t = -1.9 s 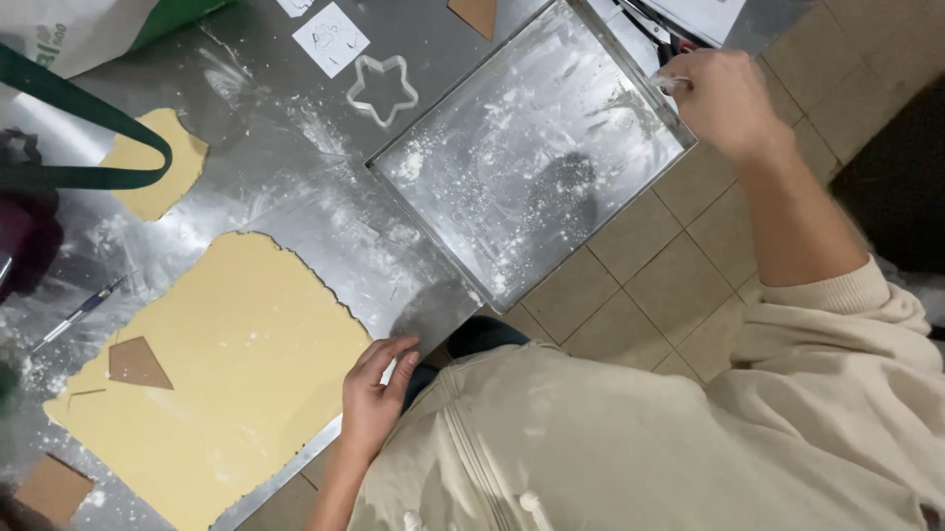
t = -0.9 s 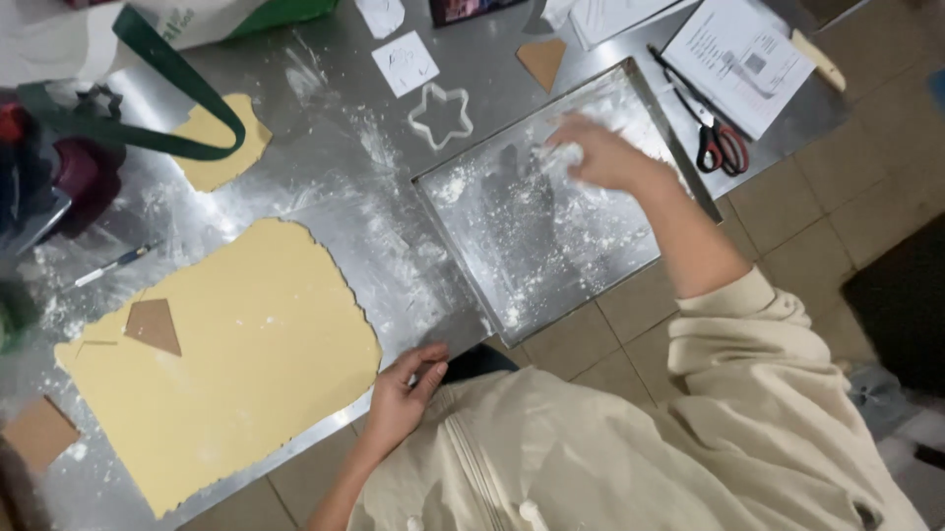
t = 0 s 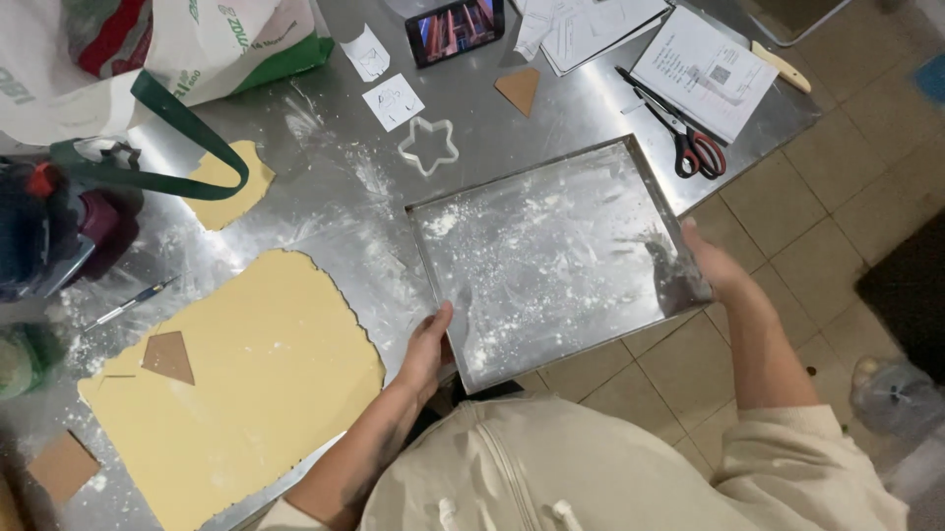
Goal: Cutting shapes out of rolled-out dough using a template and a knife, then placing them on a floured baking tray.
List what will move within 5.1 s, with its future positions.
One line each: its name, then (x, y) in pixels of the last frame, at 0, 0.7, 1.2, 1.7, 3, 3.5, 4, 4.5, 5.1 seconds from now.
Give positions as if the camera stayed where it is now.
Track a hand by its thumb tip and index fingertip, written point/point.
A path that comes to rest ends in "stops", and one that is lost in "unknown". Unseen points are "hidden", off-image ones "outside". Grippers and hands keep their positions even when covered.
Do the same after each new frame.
metal baking tray: (555, 260) (547, 185) (555, 202) (582, 326) hidden hidden (631, 282) (488, 288) (523, 246)
left hand: (447, 309)/(460, 314) (363, 226)/(388, 209) (374, 247)/(392, 228) (420, 344)/(406, 326) (460, 326)/(482, 331) (465, 326)/(477, 321) (455, 282)/(456, 280) (457, 342)/(400, 260) (421, 309)/(387, 248)
right hand: (682, 227)/(673, 245) (702, 198)/(670, 187) (707, 201)/(679, 183) (733, 267)/(700, 283) unknown

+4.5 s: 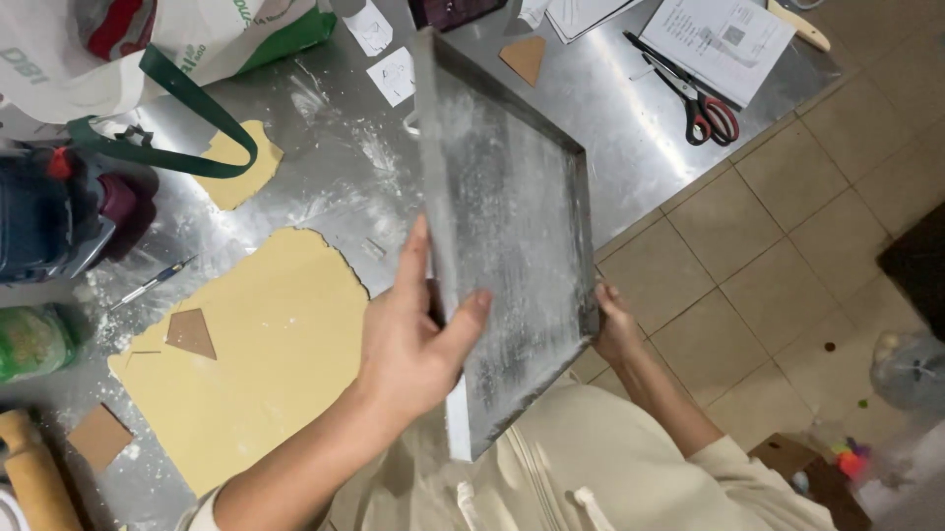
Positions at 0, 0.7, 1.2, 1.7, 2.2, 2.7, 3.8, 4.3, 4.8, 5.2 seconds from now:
metal baking tray: (509, 251) (547, 207) (564, 238) (574, 209) (591, 193) stops
kite-shaped dough piece: hidden hidden hidden hidden hidden (142, 423) (142, 423) (142, 423) (147, 408) (155, 404)
left hand: (478, 302)/(416, 220) (441, 272)/(404, 211) (489, 327)/(446, 299) (490, 335)/(444, 304) (372, 386)/(369, 358) (133, 422)/(122, 413) (137, 396)/(128, 383) (155, 413)/(144, 402) (160, 409)/(150, 397) (167, 404)/(154, 397)
right hand: (604, 285)/(596, 268) (688, 255)/(663, 255) (721, 193)/(708, 216) (689, 169)/(685, 171) unknown

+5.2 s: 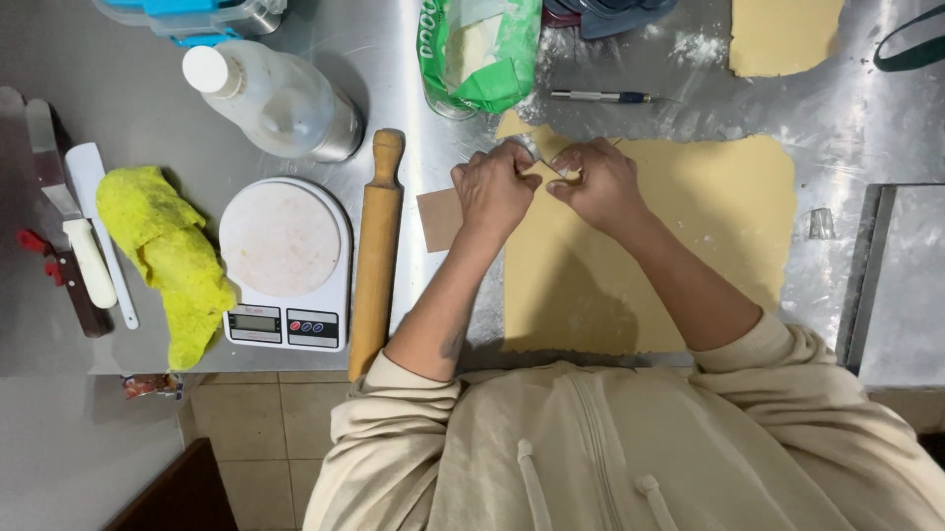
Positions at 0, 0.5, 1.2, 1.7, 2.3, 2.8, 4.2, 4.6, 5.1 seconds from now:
kite-shaped dough piece: (542, 177) (549, 180) (843, 231) outside outside outside outside outside outside
left hand: (534, 181)/(525, 163) (542, 191)/(529, 139) (614, 248)/(612, 223) (900, 312)/(898, 300) outside (929, 332)/(929, 339) (843, 301)/(850, 303) (834, 306)/(842, 308) (818, 310)/(830, 310)
right hand: (553, 188)/(559, 167) (551, 198)/(554, 171) (827, 241)/(825, 206) outside outside outside outside/(930, 244) outside/(931, 246) outside

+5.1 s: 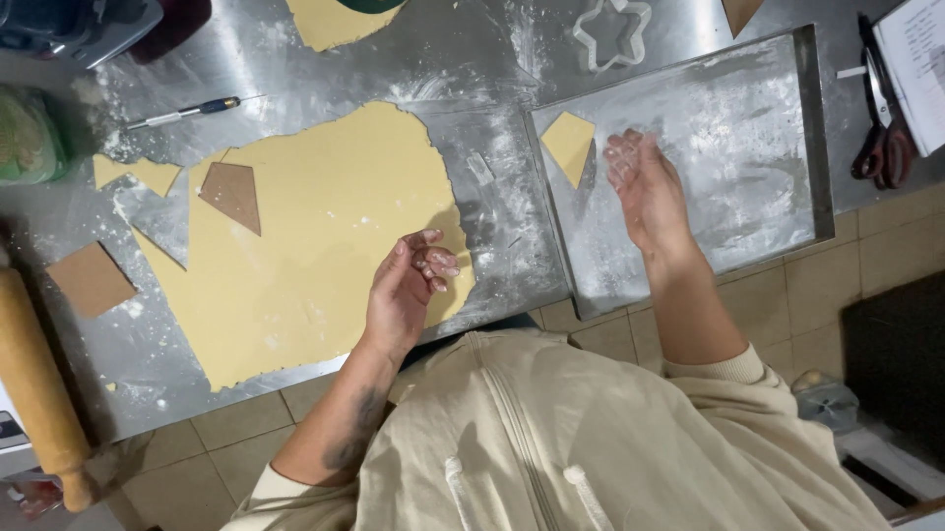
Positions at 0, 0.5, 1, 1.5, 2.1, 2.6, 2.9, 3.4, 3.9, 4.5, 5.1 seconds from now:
kite-shaped cardboard template: (232, 193) (232, 193) (232, 193) (261, 170) (282, 169) (285, 134) (256, 93) (248, 101) (228, 136) (242, 95) (257, 98)
kite-shaped dough piece: hidden hidden hidden hidden hidden hidden (219, 176) (219, 176) (219, 176) (211, 181) (204, 191)
craft knife: (186, 112) (186, 112) (186, 112) (186, 112) (186, 112) (186, 112) (179, 45) (203, 51) stops
left hand: (400, 243)/(437, 237) (327, 267)/(342, 254) (184, 174)/(181, 154) (178, 169)/(177, 148) (256, 195)/(200, 137) (201, 157)/(194, 129) (173, 157)/(167, 113) (169, 175)/(163, 150) (215, 189)/(146, 141) (244, 192)/(177, 128) (240, 198)/(169, 125)
right hand: (654, 139)/(621, 137) (498, 199)/(493, 182) (258, 201)/(256, 181) (265, 161)/(253, 135) (265, 163)/(258, 127) (249, 106)/(245, 101) (230, 65)/(225, 55) (220, 73)/(211, 63) (183, 119)/(180, 112) (207, 64)/(202, 44) (248, 200)/(236, 171)

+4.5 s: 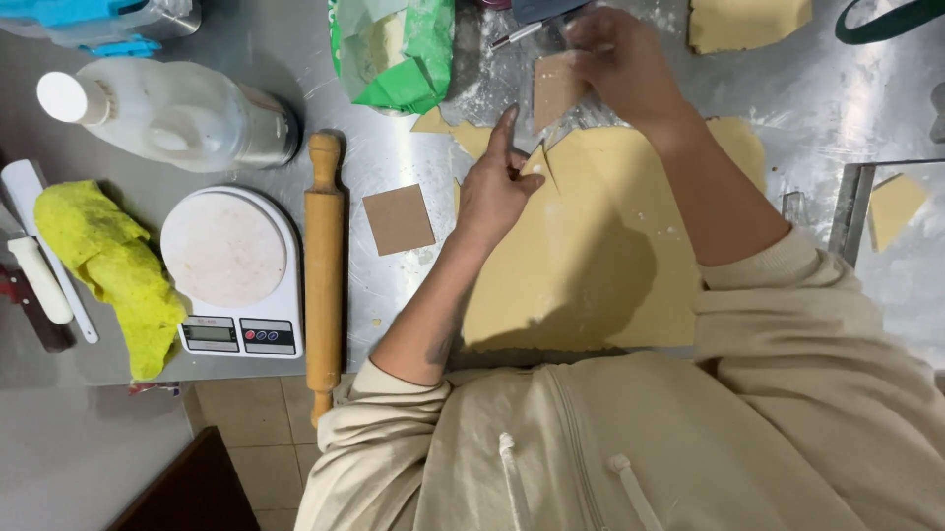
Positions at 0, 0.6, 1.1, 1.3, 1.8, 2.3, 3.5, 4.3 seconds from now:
kite-shaped cardboard template: (557, 89) (580, 90) stops
kite-shaped dough piece: (539, 168) (556, 181) (555, 188) (557, 189) (593, 211) (699, 292) outside (937, 235)
left hand: (538, 181)/(507, 107) (546, 188)/(520, 106) (550, 189)/(523, 109) (551, 189)/(523, 108) (563, 190)/(548, 142) (662, 278)/(668, 268) (904, 232)/(901, 226) (894, 189)/(893, 194)
right hand: (574, 60)/(575, 39) (573, 197)/(567, 166) (546, 217)/(577, 196) (547, 217)/(579, 196) (597, 221)/(593, 196) (704, 288)/(696, 240) (912, 278)/(914, 264) (933, 281)/(928, 258)

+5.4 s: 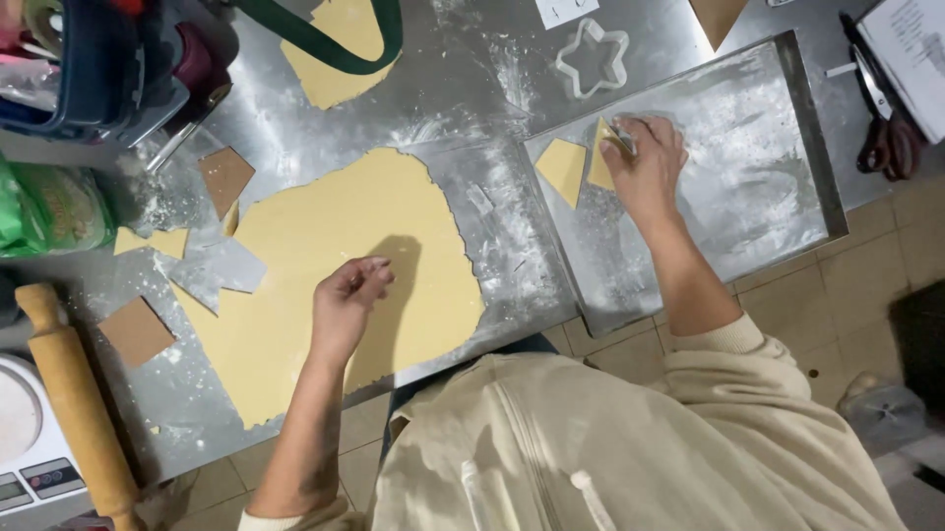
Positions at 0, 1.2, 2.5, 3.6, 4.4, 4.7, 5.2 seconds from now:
kite-shaped cardboard template: (226, 177) (226, 177) (226, 177) (236, 159) (238, 172) (229, 172) (221, 116)
kite-shaped dough piece: (602, 159) (600, 150) (609, 122) stops
left hand: (388, 271)/(389, 261) (372, 287)/(375, 275) (215, 236)/(198, 224) (211, 213)/(187, 184) (230, 218)/(206, 195) (254, 210)/(216, 179) (270, 208)/(258, 195)
right hand: (608, 146)/(619, 122) (606, 128)/(606, 109) (300, 213)/(293, 203) (256, 169)/(233, 121) (229, 159)/(218, 160) (219, 163)/(212, 158) (222, 106)/(213, 85)

